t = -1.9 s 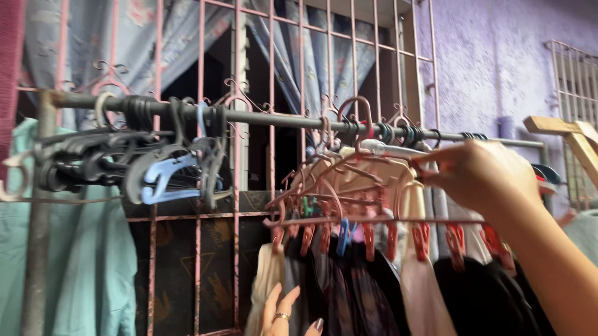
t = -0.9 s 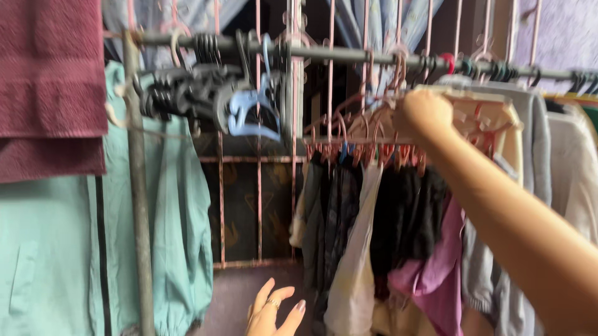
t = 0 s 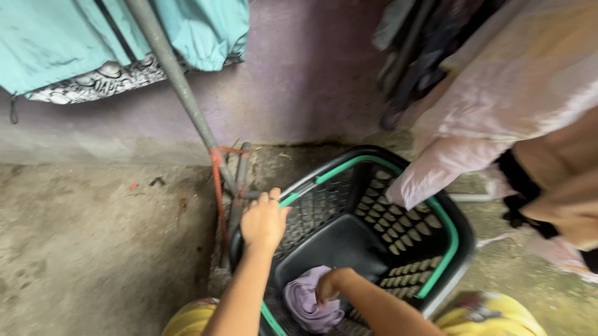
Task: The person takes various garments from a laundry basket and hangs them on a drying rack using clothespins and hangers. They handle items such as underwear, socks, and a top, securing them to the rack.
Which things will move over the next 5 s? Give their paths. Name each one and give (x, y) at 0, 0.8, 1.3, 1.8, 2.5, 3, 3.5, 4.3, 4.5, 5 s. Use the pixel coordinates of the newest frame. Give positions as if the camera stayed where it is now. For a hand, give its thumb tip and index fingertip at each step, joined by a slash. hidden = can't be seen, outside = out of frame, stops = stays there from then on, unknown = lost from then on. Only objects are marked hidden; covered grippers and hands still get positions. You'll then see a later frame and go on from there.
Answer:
lilac ribbed crop top: (311, 299) (360, 251) hidden hidden hidden hidden hidden hidden hidden hidden
left hand: (287, 212)/(275, 195) (281, 239)/(278, 203) unknown
right hand: (330, 304)/(323, 301) (322, 242)/(312, 235) unknown

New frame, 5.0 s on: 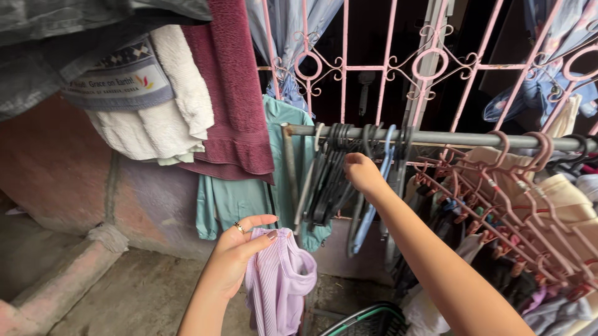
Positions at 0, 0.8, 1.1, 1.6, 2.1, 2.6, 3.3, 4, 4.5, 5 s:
lilac ribbed crop top: (278, 282) (244, 274) (242, 270) (250, 271) (254, 272) (252, 272) (254, 272) (257, 273) (256, 279) (258, 271)
light blue plastic hanger: (376, 191) (364, 165) (340, 165) (283, 172) (283, 172) (283, 172) (338, 166) (343, 165) (346, 194) (360, 203)
dark gray plastic hanger: (361, 201) (365, 178) (360, 176) (362, 179) (350, 177) (357, 174) (366, 190) (361, 179) (360, 184) (367, 173)
left hand: (270, 238)/(275, 220) (242, 238)/(253, 226) (240, 235)/(251, 225) (248, 239)/(259, 226) (250, 243)/(261, 230) (246, 246)/(258, 235) (243, 248)/(257, 238) (249, 243)/(262, 234) stops
right hand: (346, 166)/(345, 162) (368, 194)/(380, 180) (371, 205)/(381, 186) (378, 207)/(377, 191) (366, 203)/(369, 195) (371, 184)/(380, 189) (382, 173)/(388, 175) (390, 172)/(392, 175) (394, 175)/(396, 178) (400, 170)/(400, 174)

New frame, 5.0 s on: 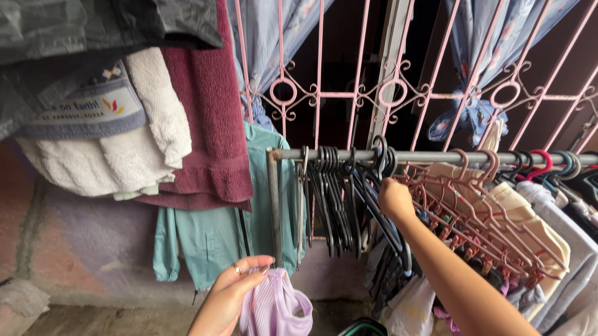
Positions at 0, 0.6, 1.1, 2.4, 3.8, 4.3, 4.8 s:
lilac ribbed crop top: (276, 305) (265, 309) (253, 314) (271, 316) (223, 299) (286, 318) (284, 318)
black plastic hanger: hidden (355, 189) (347, 199) (349, 193) (347, 254) (318, 250) (328, 248)
light blue plastic hanger: (385, 215) (377, 196) stops
dark gray plastic hanger: (381, 187) (378, 204) (378, 204) (378, 204) hidden hidden hidden
left hand: (261, 274)/(271, 263) (253, 268)/(265, 258) (238, 274)/(250, 265) (253, 283)/(264, 274) (228, 257)/(235, 225) (277, 264)/(260, 238) (284, 268)/(277, 259)
right hand: (384, 183)/(383, 187) (355, 194)/(356, 186) (362, 216)/(364, 205) (332, 212)/(335, 207) (405, 283)/(395, 274) (365, 281)/(355, 270) (430, 295)/(416, 294)

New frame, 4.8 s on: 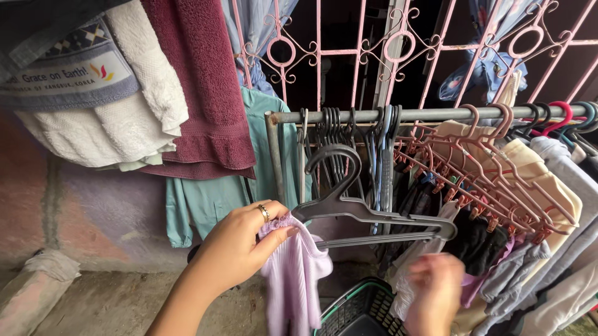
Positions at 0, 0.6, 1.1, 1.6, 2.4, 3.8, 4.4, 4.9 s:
lilac ribbed crop top: (292, 275) (309, 271) (324, 266) (325, 284) (574, 245) outside outside outside
black plastic hanger: (335, 210) (318, 206) (295, 228) (311, 228) (509, 205) outside outside outside
left hand: (292, 229)/(285, 221) (273, 235)/(267, 226) (246, 259)/(243, 250) (261, 246)/(260, 237) (463, 208)/(450, 198) outside outside outside
right hand: (436, 252)/(423, 251) (349, 236)/(340, 238) (407, 213)/(403, 215) (397, 219)/(387, 217) (580, 248)/(572, 229) outside outside outside

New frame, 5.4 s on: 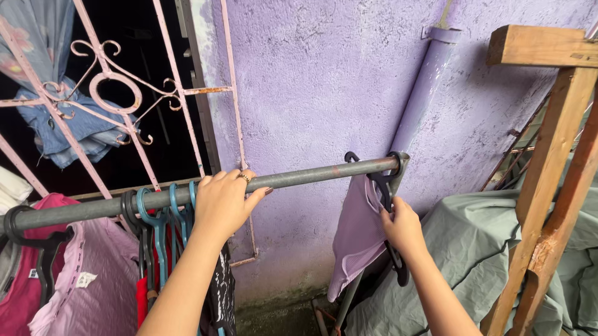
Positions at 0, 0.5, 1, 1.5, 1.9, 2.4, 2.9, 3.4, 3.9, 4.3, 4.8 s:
lilac ribbed crop top: (360, 233) (375, 251) (364, 244) stops
black striped top on teal hanger: (222, 285) (222, 285) (222, 285) (228, 286) (310, 264) (321, 262) (309, 260) (332, 261) (309, 265) (309, 265) (330, 255)
black-trimmed lilac top on teal hanger: hidden hidden (192, 304) (192, 304) (192, 304) (211, 290) (275, 280) (274, 282) (251, 278) (251, 278) (258, 277)
gray camisole on teal hanger: hidden hidden hidden hidden hidden (166, 263) (166, 263) (166, 263) (166, 263) (135, 314) (99, 284)
left hand: (268, 192)/(250, 182) (268, 191)/(251, 179) (222, 172)/(224, 162) (184, 177)/(177, 199) (194, 178)/(186, 179) (204, 173)/(192, 182) (264, 171)/(254, 181) (276, 174)/(254, 187) (131, 201)/(104, 210) (110, 204)/(101, 196) (258, 187)/(240, 164)
right hand: (383, 210)/(392, 203) (393, 240)/(399, 224) (309, 250)/(304, 239) (238, 255)/(239, 238) (321, 237)/(319, 222) (325, 234)/(325, 217) (328, 230)/(329, 215) (337, 232)/(341, 214) (212, 272)/(203, 259) (148, 275)/(160, 252) (343, 223)/(351, 226)

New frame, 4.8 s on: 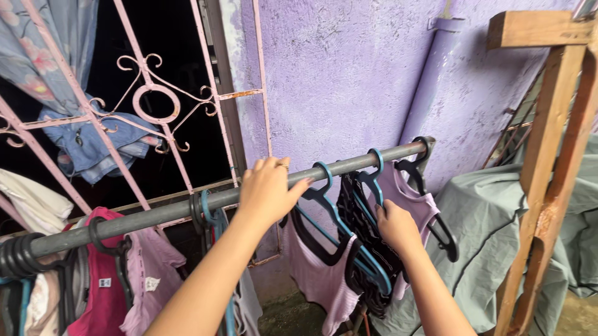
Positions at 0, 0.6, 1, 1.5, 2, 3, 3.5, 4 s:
black striped top on teal hanger: (369, 238) (388, 236) (377, 246) stops
black-trimmed lilac top on teal hanger: (322, 261) (351, 255) (327, 250) (327, 250) (327, 250) (327, 250) (338, 254) (300, 265)
gray camisole on teal hanger: (234, 285) (234, 285) (255, 303) (211, 325) (252, 304) (279, 292) stops
brown camisole on black hanger: (222, 329) outside outside outside (250, 314) (248, 303) (237, 307) (178, 306)
red top on black hanger: (313, 299) (313, 299) (313, 299) (313, 299) (313, 299) (313, 299) (313, 299) outside
left hand: (306, 181)/(284, 163) (352, 182)/(336, 167) (273, 180)/(260, 162) (184, 231)/(180, 199) (237, 226)/(229, 186) (255, 220)/(248, 185) (241, 222)/(233, 182) (189, 231)/(188, 194)
right hand: (377, 206)/(384, 209) (386, 204)/(393, 207) (304, 246)/(299, 237) (192, 275)/(193, 270) (257, 255)/(250, 251) (321, 230)/(323, 222) (352, 215)/(361, 208) (218, 257)/(215, 243)

